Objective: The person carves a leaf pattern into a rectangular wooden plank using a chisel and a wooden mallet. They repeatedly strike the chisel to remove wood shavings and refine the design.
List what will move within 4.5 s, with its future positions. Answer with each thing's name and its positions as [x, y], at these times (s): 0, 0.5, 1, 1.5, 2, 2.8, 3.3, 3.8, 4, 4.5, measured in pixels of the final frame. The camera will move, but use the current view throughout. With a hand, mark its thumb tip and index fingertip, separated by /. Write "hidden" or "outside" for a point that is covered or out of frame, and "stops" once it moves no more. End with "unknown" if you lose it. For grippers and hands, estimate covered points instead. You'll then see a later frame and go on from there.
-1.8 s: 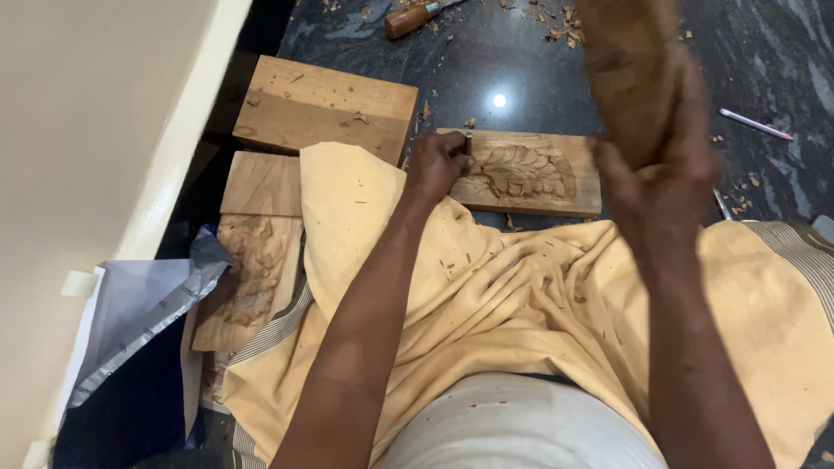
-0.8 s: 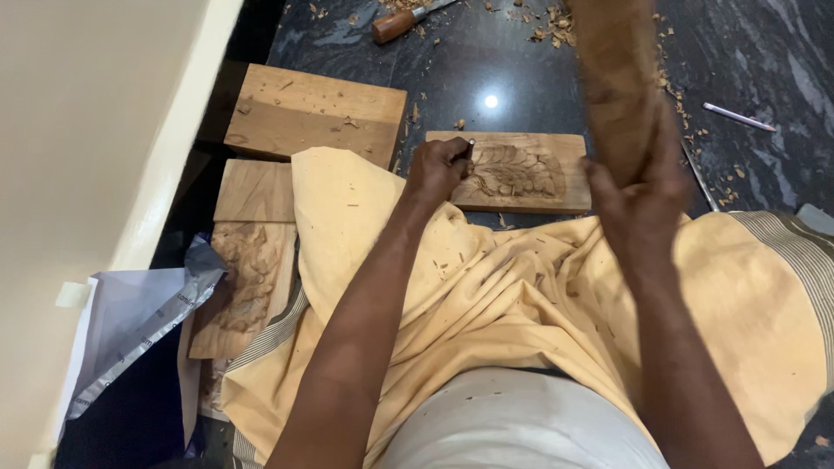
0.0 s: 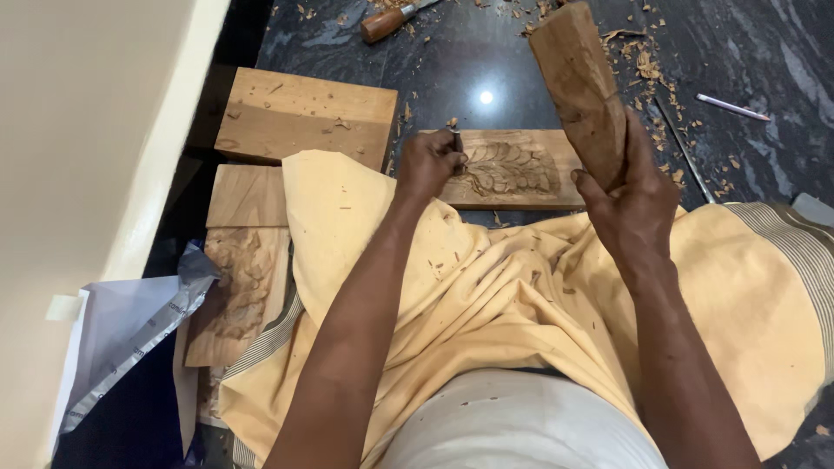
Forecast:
wooden block mallet: [584, 99] [537, 125] [601, 94] [527, 141] [580, 150] [560, 121] [559, 120] [577, 117] [618, 135] [618, 135]
small steel chisel: [457, 142] [447, 138] [464, 144] [476, 149] [397, 119] [432, 126] [441, 120] [426, 120] [392, 116] [370, 121]
plank with carved leaf pattern: [503, 168] [503, 168] [503, 168] [503, 168] [489, 171] [482, 153] [487, 150] [487, 150] [487, 150] [478, 152]
left hand: [462, 155]/[463, 149] [454, 149]/[457, 142] [472, 155]/[470, 148] [473, 159]/[476, 155] [406, 112]/[408, 111] [440, 128]/[437, 118] [448, 127]/[450, 121] [429, 115]/[435, 112] [395, 110]/[400, 109] [368, 115]/[371, 112]
right hand: [575, 177]/[628, 108] [553, 191]/[586, 125] [590, 172]/[647, 101] [546, 203]/[570, 137] [566, 196]/[588, 185] [549, 175]/[588, 155] [546, 173]/[586, 159] [563, 165]/[589, 157] [590, 172]/[608, 176] [521, 202]/[495, 107]

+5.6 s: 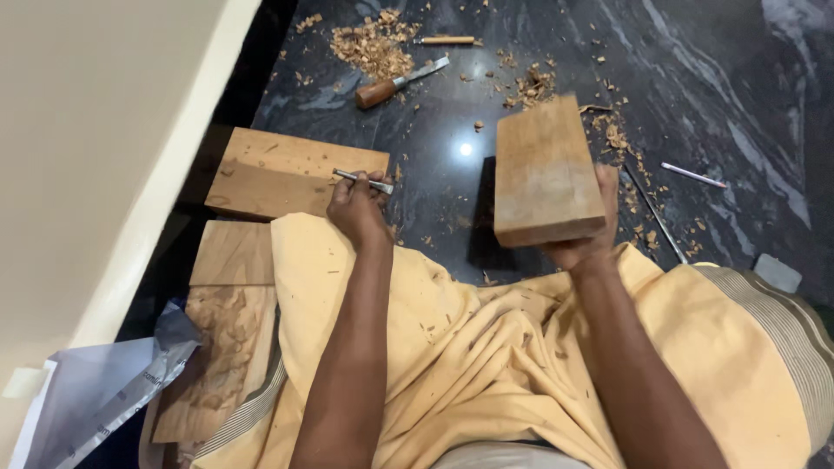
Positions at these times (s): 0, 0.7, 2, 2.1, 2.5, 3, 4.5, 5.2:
wooden block mallet: [603, 207] [603, 207] [603, 207] [603, 207] [603, 207] [607, 229] [591, 217] [589, 218]
small steel chisel: [364, 180] [352, 173] [361, 173] [362, 174] [364, 176] [369, 182] [336, 165] [330, 164]
plank with carved leaf pattern: [547, 172] [474, 209] [463, 207] [464, 214] stops
left hand: [363, 177]/[367, 173] [352, 170]/[356, 167] [364, 171]/[357, 163] [367, 172]/[361, 164] [367, 174]/[367, 169] [373, 174]/[374, 177] [341, 159]/[342, 160] [334, 156]/[334, 156]
right hand: [605, 169]/[556, 161] [498, 246]/[500, 187] [505, 233]/[519, 165] [550, 222]/[576, 160] [597, 260]/[621, 232] [586, 256]/[615, 227] [559, 241]/[590, 251] [559, 243]/[591, 248]

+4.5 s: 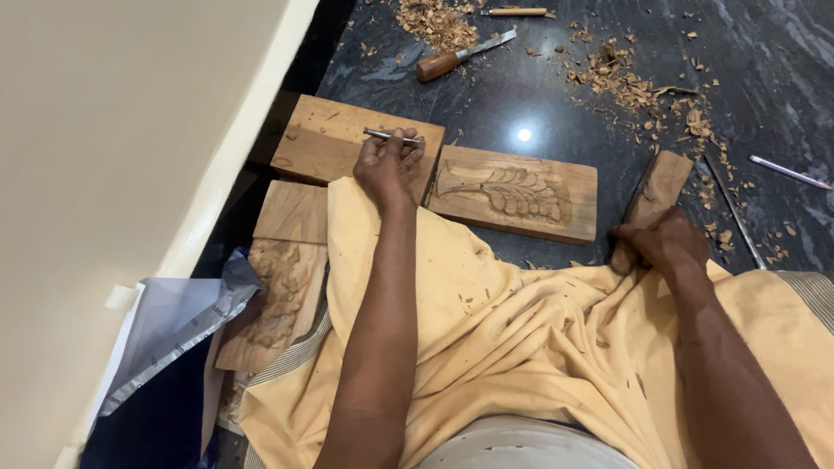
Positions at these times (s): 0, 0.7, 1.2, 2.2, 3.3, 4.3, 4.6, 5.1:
wooden block mallet: [653, 205] [650, 206] [647, 204] [670, 208] [615, 181] [528, 163] [517, 165] [513, 188]
small steel chisel: [394, 137] [388, 135] [407, 137] [464, 183] [470, 195] [474, 200] [473, 203] [474, 209]
left hand: [399, 131]/[399, 132] [392, 127]/[392, 128] [409, 137]/[410, 129] [470, 178]/[468, 175] [481, 197]/[477, 197] [482, 203]/[481, 200] stops
right hand: [613, 230]/[646, 244] [612, 232]/[648, 242] [610, 230]/[643, 239] [638, 219]/[637, 233] [596, 239]/[617, 198] [545, 211]/[542, 144] [539, 209]/[533, 146] [537, 211]/[522, 155]

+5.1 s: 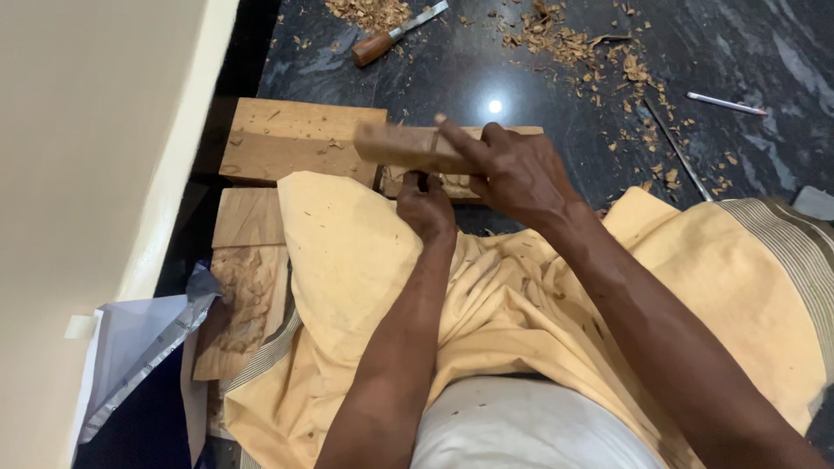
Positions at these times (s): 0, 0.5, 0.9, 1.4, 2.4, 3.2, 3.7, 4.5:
wooden block mallet: [425, 150] [436, 155] [453, 115] [453, 89] [420, 133] [434, 150] [513, 127] [457, 153]
left hand: [431, 175]/[424, 165] [432, 175]/[431, 170] [430, 170]/[427, 170] [426, 165]/[423, 165] [434, 168]/[429, 167] [438, 169]/[434, 166] [436, 169]/[435, 170] [445, 172]/[442, 171]
right hand: [471, 172]/[442, 118] [473, 170]/[443, 124] [493, 166]/[480, 105] [498, 144]/[498, 70] [472, 159]/[444, 114] [488, 158]/[453, 130] [539, 177]/[549, 114] [505, 175]/[486, 133]

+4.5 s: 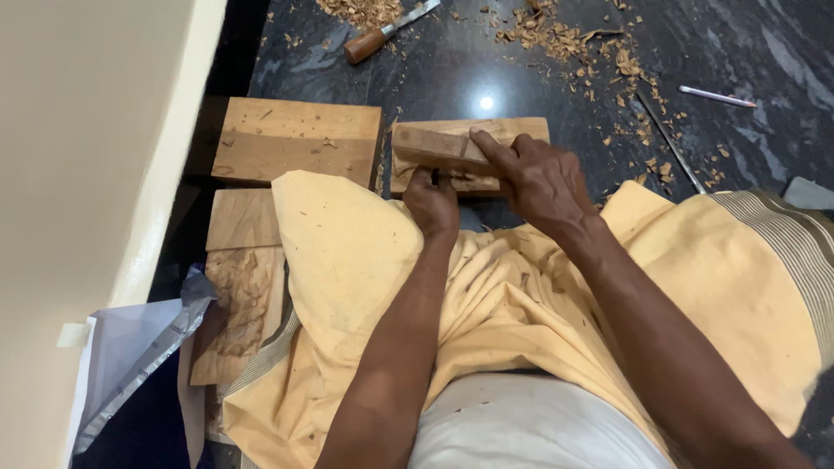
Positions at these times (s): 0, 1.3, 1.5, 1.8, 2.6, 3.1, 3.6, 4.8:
wooden block mallet: [453, 152] [459, 141] [465, 135] [454, 164] [462, 166] [501, 95] [519, 136] [415, 97]
small steel chisel: [434, 177] [437, 176] [434, 176] [437, 184] [439, 186] [437, 174] [430, 126] [411, 144]
left hand: [443, 172]/[439, 171] [445, 172]/[441, 169] [444, 172]/[441, 170] [447, 175]/[443, 165] [449, 182]/[443, 176] [448, 171]/[447, 170] [438, 138]/[433, 134] [421, 145]/[421, 144]
right hand: [503, 174]/[482, 132] [507, 175]/[498, 127] [510, 173]/[507, 120] [497, 180]/[478, 142] [509, 188]/[492, 149] [525, 125]/[535, 98] [525, 176]/[550, 161] [466, 109]/[431, 62]

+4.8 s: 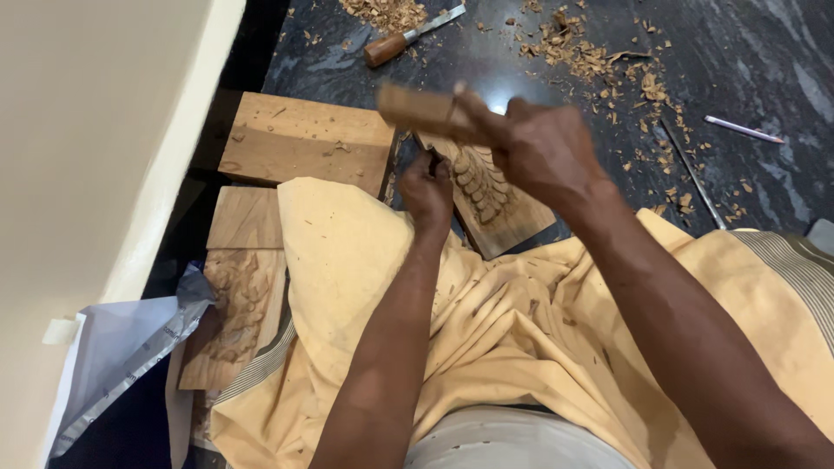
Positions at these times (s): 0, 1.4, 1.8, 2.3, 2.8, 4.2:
wooden block mallet: [446, 117] [506, 112] [472, 80] [439, 134] [506, 109] [462, 162]
small steel chisel: [433, 160] [439, 167] [443, 165] [443, 174] [445, 169] [448, 187]
left hand: [443, 162]/[443, 161] [448, 165]/[447, 165] [452, 167]/[450, 166] [454, 169]/[447, 160] [454, 173]/[454, 167] [466, 178]/[460, 171]
right hand: [498, 134]/[468, 84] [539, 164]/[543, 99] [507, 140]/[508, 76] [492, 154]/[457, 112] [541, 165]/[544, 98] [515, 175]/[481, 140]

